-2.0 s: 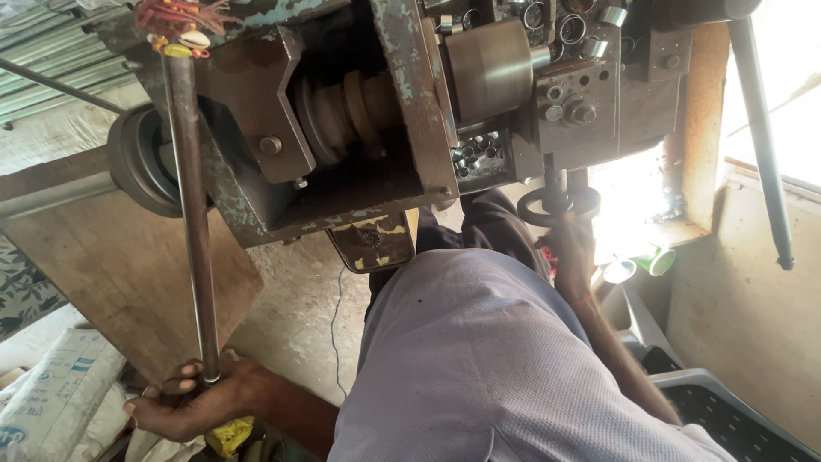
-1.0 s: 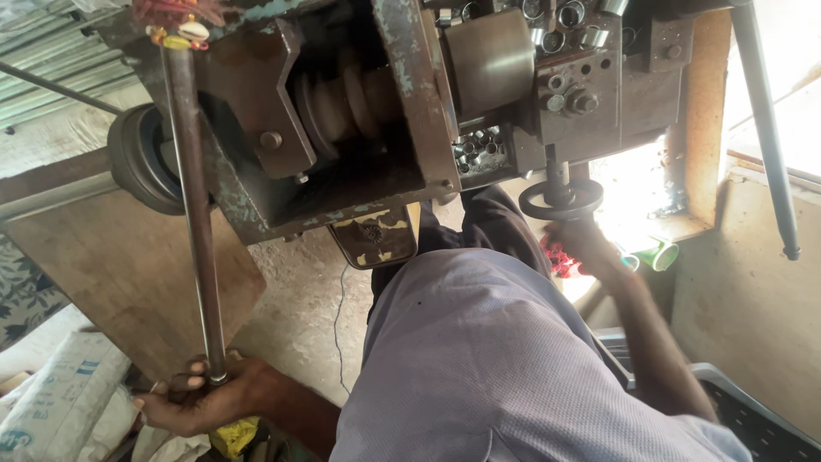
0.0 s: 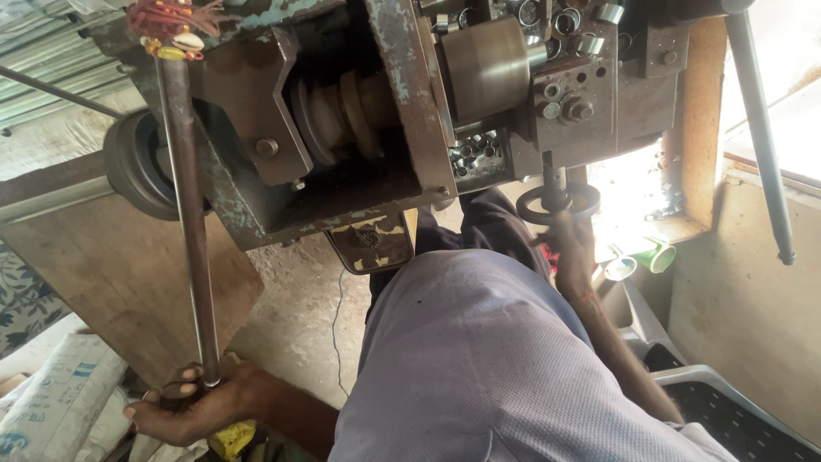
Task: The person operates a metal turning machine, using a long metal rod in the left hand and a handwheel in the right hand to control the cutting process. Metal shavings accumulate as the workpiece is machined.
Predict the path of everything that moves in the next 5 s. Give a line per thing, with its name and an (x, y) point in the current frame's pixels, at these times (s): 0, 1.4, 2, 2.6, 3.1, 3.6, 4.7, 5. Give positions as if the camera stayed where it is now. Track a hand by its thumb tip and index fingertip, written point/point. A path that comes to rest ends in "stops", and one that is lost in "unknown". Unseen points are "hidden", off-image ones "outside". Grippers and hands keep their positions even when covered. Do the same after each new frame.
left hand: (136, 420)/(163, 391) (195, 374)/(157, 400) (142, 419)/(172, 389) (195, 365)/(143, 412) (183, 365)/(134, 408) (130, 426)/(169, 393) (185, 374)/(141, 418) (198, 359)/(140, 408)
right hand: (560, 217)/(544, 226) (549, 196)/(552, 194) (543, 221)/(531, 232) (567, 206)/(550, 220) (545, 235)/(538, 228) (524, 223)/(524, 223) (617, 203)/(572, 218) (524, 215)/(529, 211)

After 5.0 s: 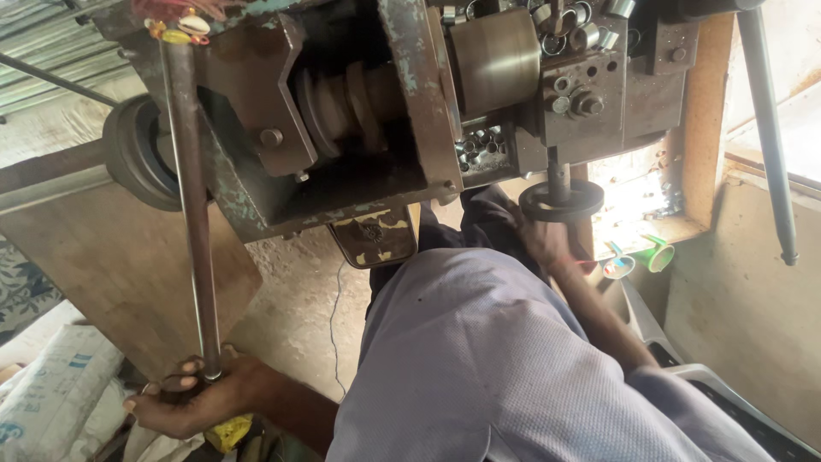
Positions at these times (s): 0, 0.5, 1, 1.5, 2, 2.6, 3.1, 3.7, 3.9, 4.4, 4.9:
left hand: (196, 351)/(136, 400) (197, 365)/(148, 403) (202, 345)/(128, 410) (189, 353)/(120, 411) (185, 360)/(129, 407) (207, 359)/(148, 394) (181, 359)/(121, 405) (212, 353)/(146, 405) (180, 369)/(139, 398) (181, 364)/(126, 410) (199, 362)/(149, 403)
right hand: (524, 212)/(529, 208) (552, 205)/(555, 189) (578, 205)/(568, 198) (602, 203)/(562, 221) (555, 210)/(545, 222) (535, 210)/(539, 202) (580, 218)/(566, 216) (602, 204)/(562, 220) (617, 202)/(574, 220) (572, 211)/(564, 206) (547, 205)/(557, 194)

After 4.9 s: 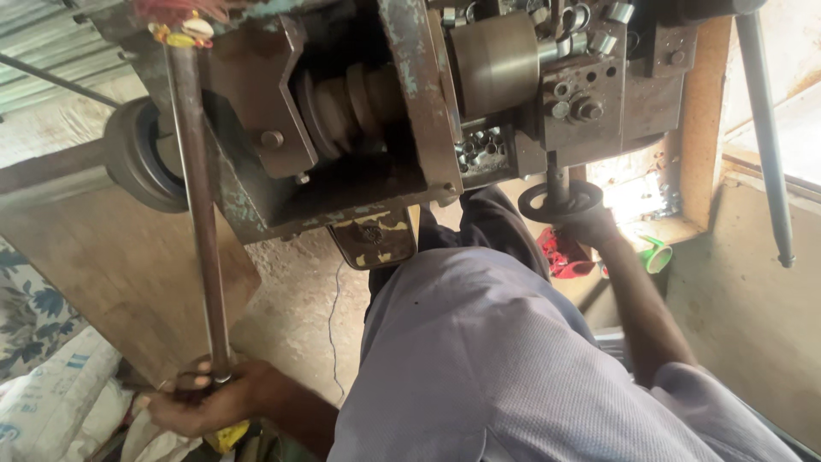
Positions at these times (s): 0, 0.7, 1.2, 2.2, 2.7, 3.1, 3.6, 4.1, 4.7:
left hand: (200, 362)/(150, 403) (193, 360)/(148, 393) (201, 350)/(140, 401) (199, 353)/(137, 405) (191, 350)/(132, 407) (179, 367)/(126, 413) (179, 368)/(127, 406) (173, 394)/(166, 384) (183, 359)/(124, 411)
right hand: (546, 207)/(556, 196) (556, 220)/(550, 225) (588, 212)/(559, 223) (514, 218)/(521, 219) (544, 221)/(537, 232) (610, 203)/(568, 221) (548, 206)/(550, 202) (550, 210)/(554, 197) (526, 216)/(526, 211)

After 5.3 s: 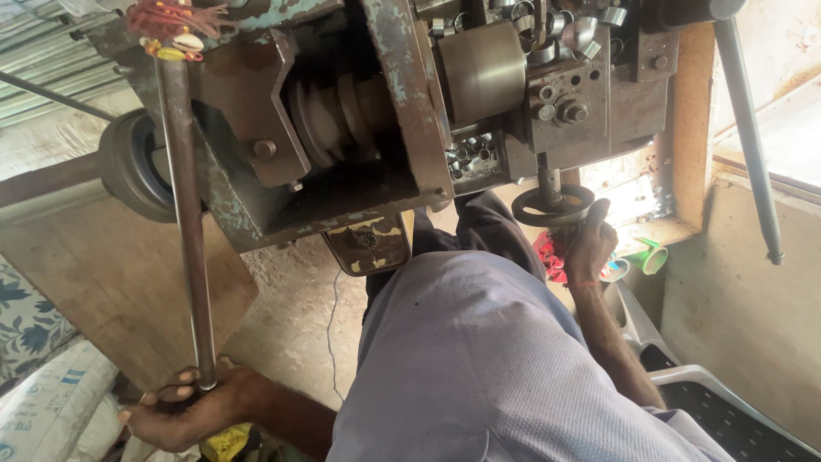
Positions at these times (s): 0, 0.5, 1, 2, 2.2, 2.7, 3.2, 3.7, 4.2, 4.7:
left hand: (192, 366)/(131, 414) (191, 366)/(126, 413) (187, 373)/(133, 412) (172, 370)/(127, 400) (187, 364)/(124, 418) (211, 360)/(137, 416) (193, 374)/(166, 392) (163, 375)/(119, 404) (143, 412)/(168, 389) (175, 372)/(122, 411)
right hand: (605, 201)/(564, 216) (573, 220)/(566, 211) (534, 208)/(540, 204) (601, 207)/(562, 224) (606, 203)/(565, 224) (571, 221)/(563, 213) (532, 214)/(539, 209) (518, 224)/(517, 223) (612, 200)/(566, 212) (545, 204)/(544, 207)

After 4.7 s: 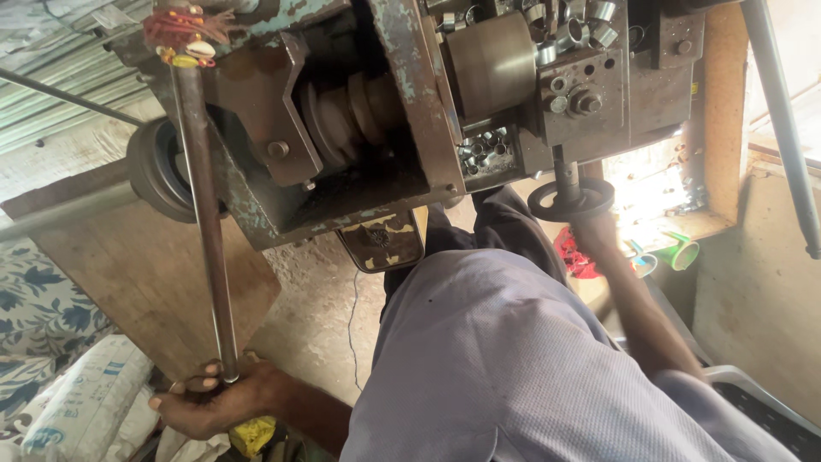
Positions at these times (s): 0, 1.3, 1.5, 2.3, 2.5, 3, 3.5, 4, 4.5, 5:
left hand: (202, 367)/(154, 402) (210, 366)/(185, 387) (150, 406)/(196, 393) (203, 364)/(161, 393) (222, 366)/(169, 401) (154, 413)/(196, 398) (226, 344)/(163, 402) (213, 355)/(157, 403) (203, 361)/(159, 394) (209, 357)/(157, 401)
right hand: (564, 199)/(563, 202) (586, 202)/(564, 221) (616, 201)/(581, 222) (572, 226)/(566, 230) (544, 210)/(552, 195) (582, 217)/(575, 213) (610, 199)/(575, 218) (531, 215)/(535, 218) (537, 221)/(555, 219) (573, 229)/(564, 227)

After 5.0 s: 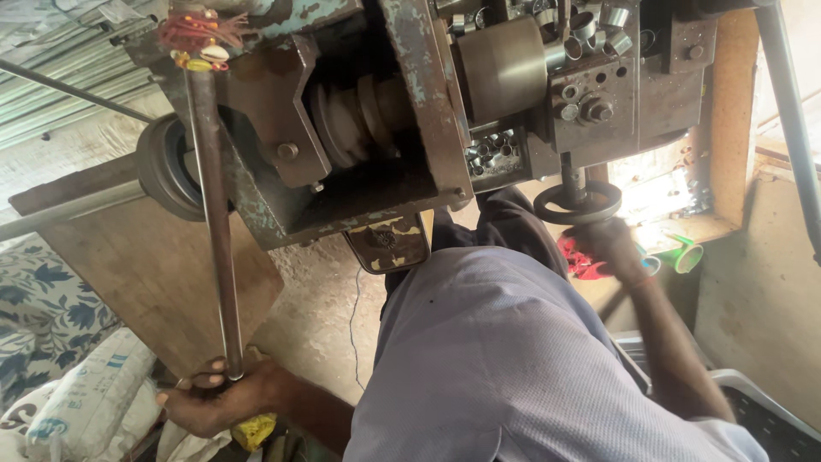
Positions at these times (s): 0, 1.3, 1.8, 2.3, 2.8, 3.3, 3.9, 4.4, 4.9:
left hand: (214, 355)/(162, 399) (217, 360)/(167, 395) (232, 361)/(182, 392) (215, 363)/(163, 401) (223, 356)/(168, 399) (222, 361)/(180, 393) (233, 360)/(178, 391) (194, 372)/(194, 380) (222, 356)/(168, 403)
right hand: (579, 230)/(569, 228) (584, 221)/(585, 231) (577, 226)/(576, 201) (548, 207)/(556, 203) (624, 205)/(584, 222) (550, 219)/(553, 233) (570, 213)/(569, 200) (590, 208)/(584, 199) (611, 204)/(577, 224)

